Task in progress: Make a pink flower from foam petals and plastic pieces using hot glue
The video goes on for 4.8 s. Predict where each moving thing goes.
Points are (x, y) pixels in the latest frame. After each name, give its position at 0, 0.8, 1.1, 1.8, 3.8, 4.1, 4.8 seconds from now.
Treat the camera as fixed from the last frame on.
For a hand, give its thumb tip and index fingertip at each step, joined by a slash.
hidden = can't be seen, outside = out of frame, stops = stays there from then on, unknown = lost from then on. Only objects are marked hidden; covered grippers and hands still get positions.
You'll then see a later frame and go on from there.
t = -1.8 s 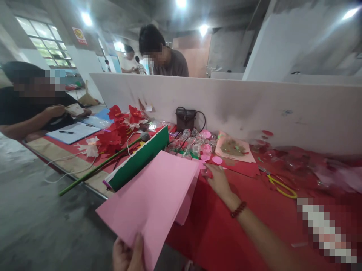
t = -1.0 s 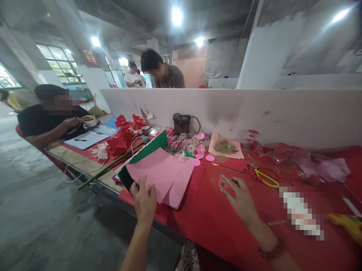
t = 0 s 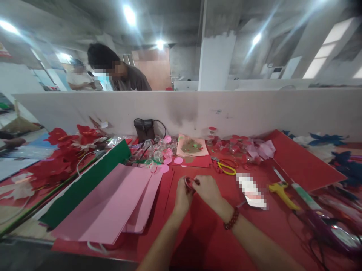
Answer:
small clear plastic cup: (189, 183) hidden hidden (186, 172) hidden (216, 207) (265, 227)
yellow hot glue gun: (282, 193) (282, 193) (282, 193) (282, 193) (276, 184) (279, 185) (295, 184)
left hand: (198, 186)/(192, 179) (192, 145)/(195, 142) (190, 144)/(194, 142) (191, 177)/(189, 166) unknown
right hand: (195, 180)/(195, 184) (204, 151)/(201, 150) (207, 154)/(202, 151) (188, 175)/(188, 176) (281, 193)/(282, 184) (291, 194)/(285, 181) (308, 196)/(300, 180)

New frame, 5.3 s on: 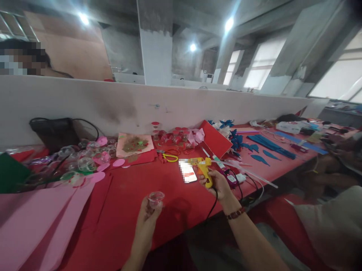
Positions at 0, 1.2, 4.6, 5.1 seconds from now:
small clear plastic cup: (154, 201) (141, 216) (105, 194) (104, 205)
yellow hot glue gun: (204, 169) (191, 195) (185, 198) (185, 198)
smartphone with lit screen: (188, 171) (188, 171) hidden (52, 229)
left hand: (160, 202)/(156, 196) (148, 219)/(143, 211) (112, 186)/(111, 183) unknown
right hand: (208, 174)/(206, 169) (190, 212)/(191, 203) unknown

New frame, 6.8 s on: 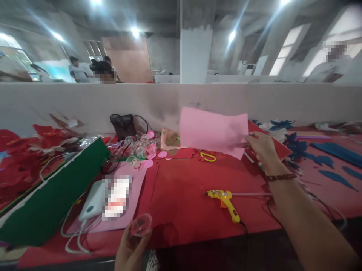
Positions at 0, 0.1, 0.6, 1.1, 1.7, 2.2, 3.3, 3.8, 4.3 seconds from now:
small clear plastic cup: (141, 227) (143, 224) (153, 217) (152, 213) (170, 168) (163, 199) (163, 203) (163, 203) (152, 205)
pink foam sheet: (214, 132) (224, 133) (236, 143) (239, 159) (239, 159) (239, 159) (236, 155) (218, 156) (193, 158)
left hand: (148, 228)/(140, 218) (150, 226)/(142, 217) (161, 219)/(152, 212) (160, 214)/(151, 207) (176, 172)/(170, 166) (171, 201)/(160, 195) (167, 205)/(160, 195) (167, 206)/(159, 195) (156, 208)/(147, 197)
right hand: (245, 136)/(245, 136) (255, 135)/(254, 135) (247, 160)/(247, 160) (235, 187)/(235, 186) (241, 201)/(239, 195) (243, 181)/(241, 176) (240, 170)/(243, 175) unknown

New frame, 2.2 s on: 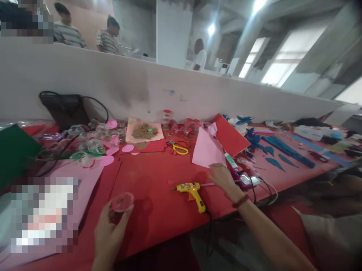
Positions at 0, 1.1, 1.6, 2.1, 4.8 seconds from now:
small clear plastic cup: (122, 205) (121, 210) (121, 210) (102, 217) (120, 194)
pink foam sheet: (208, 151) (206, 149) (188, 151) (159, 154) (144, 195)
left hand: (132, 206)/(119, 200) (125, 213)/(116, 201) (124, 214)/(116, 201) (107, 221)/(93, 209) outside
right hand: (211, 173)/(209, 168) (209, 163)/(211, 167) unknown

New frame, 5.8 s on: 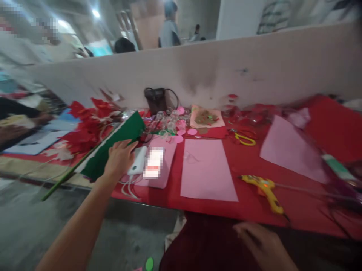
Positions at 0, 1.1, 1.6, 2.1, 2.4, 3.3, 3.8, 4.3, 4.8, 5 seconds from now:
small clear plastic cup: (191, 157) (194, 159) (204, 172) (201, 172) (199, 169) (201, 148) (215, 159) (204, 148) stops
yellow hot glue gun: (264, 187) (286, 173) (282, 171) (254, 151) (254, 151) (224, 143) (227, 147) (225, 148) (221, 149) (221, 149)
left hand: (133, 153)/(138, 145) (199, 162)/(194, 152) (213, 176)/(204, 162) (210, 177)/(201, 163) (208, 174)/(199, 158) (195, 143)/(198, 145) (211, 148)/(215, 162) (199, 143)/(203, 143) (196, 143)/(200, 143) (196, 143)/(200, 144)
right hand: (244, 225)/(243, 234) (276, 184)/(284, 180) (271, 173)/(266, 170) (244, 158)/(243, 157) (245, 156)/(243, 154) (216, 153)/(217, 149) (216, 153)/(218, 152) (218, 152)/(216, 153) (217, 153)/(215, 158) (217, 153)/(215, 157)

